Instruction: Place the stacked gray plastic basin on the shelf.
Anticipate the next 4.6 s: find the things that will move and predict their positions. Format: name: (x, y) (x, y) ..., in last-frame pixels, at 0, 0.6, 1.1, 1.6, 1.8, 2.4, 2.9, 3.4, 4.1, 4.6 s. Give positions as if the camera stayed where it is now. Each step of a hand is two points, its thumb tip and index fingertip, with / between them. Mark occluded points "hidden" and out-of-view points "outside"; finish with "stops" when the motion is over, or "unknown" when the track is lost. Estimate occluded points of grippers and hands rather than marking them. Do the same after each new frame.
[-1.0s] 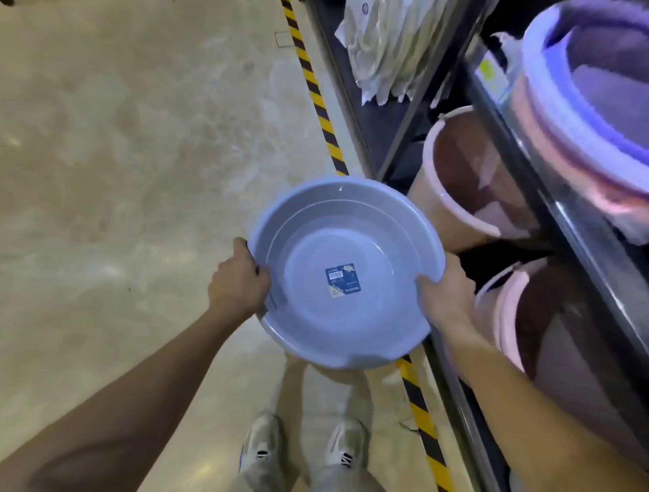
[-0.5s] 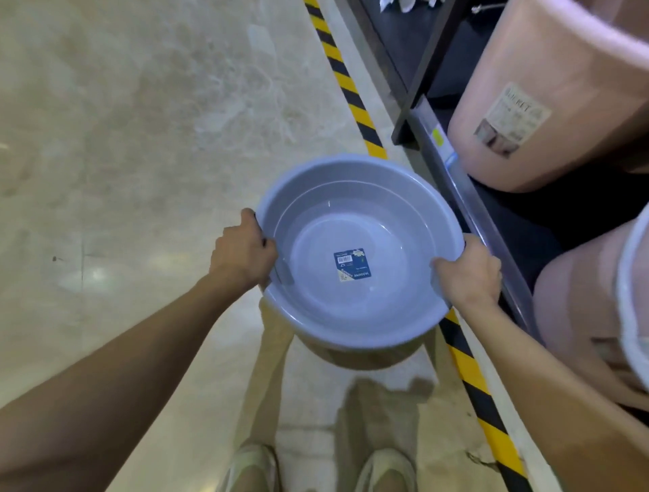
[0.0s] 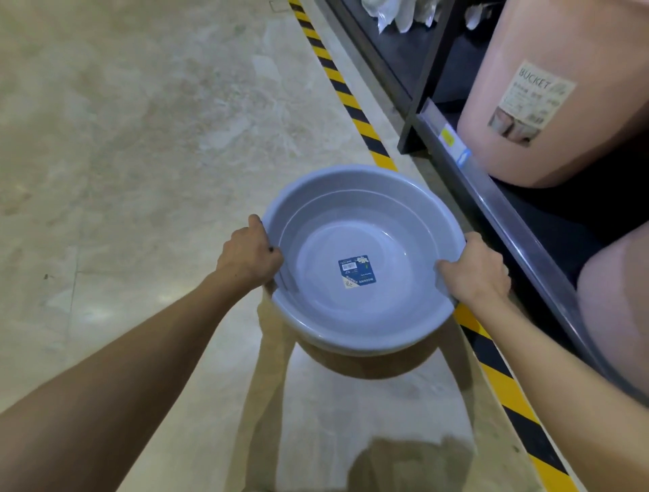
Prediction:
stack of gray-blue plastic basins: (363, 261) (359, 262) (359, 262) (361, 210) (371, 114) hidden hidden hidden hidden hidden
left hand: (273, 246)/(259, 236) (289, 257)/(267, 229) (283, 260)/(269, 234) (270, 210)/(260, 182) (234, 112)/(226, 85) unknown
right hand: (443, 262)/(459, 251) (431, 268)/(446, 247) (434, 273)/(433, 264) (453, 219)/(449, 212) (510, 122)/(504, 117) unknown

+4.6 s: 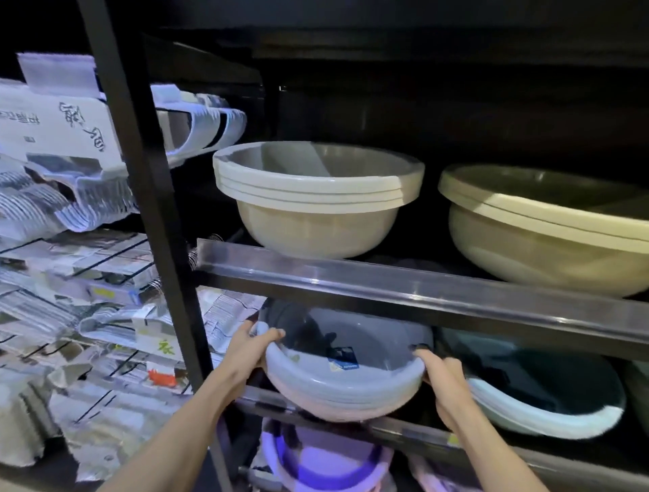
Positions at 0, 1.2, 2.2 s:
stack of gray-blue plastic basins: (343, 360) (335, 356) (340, 342)
left hand: (282, 339)/(270, 338) (294, 342)/(286, 329) (304, 340)/(293, 337)
right hand: (410, 351)/(416, 359) (386, 359)/(394, 362) (380, 354)/(410, 364)

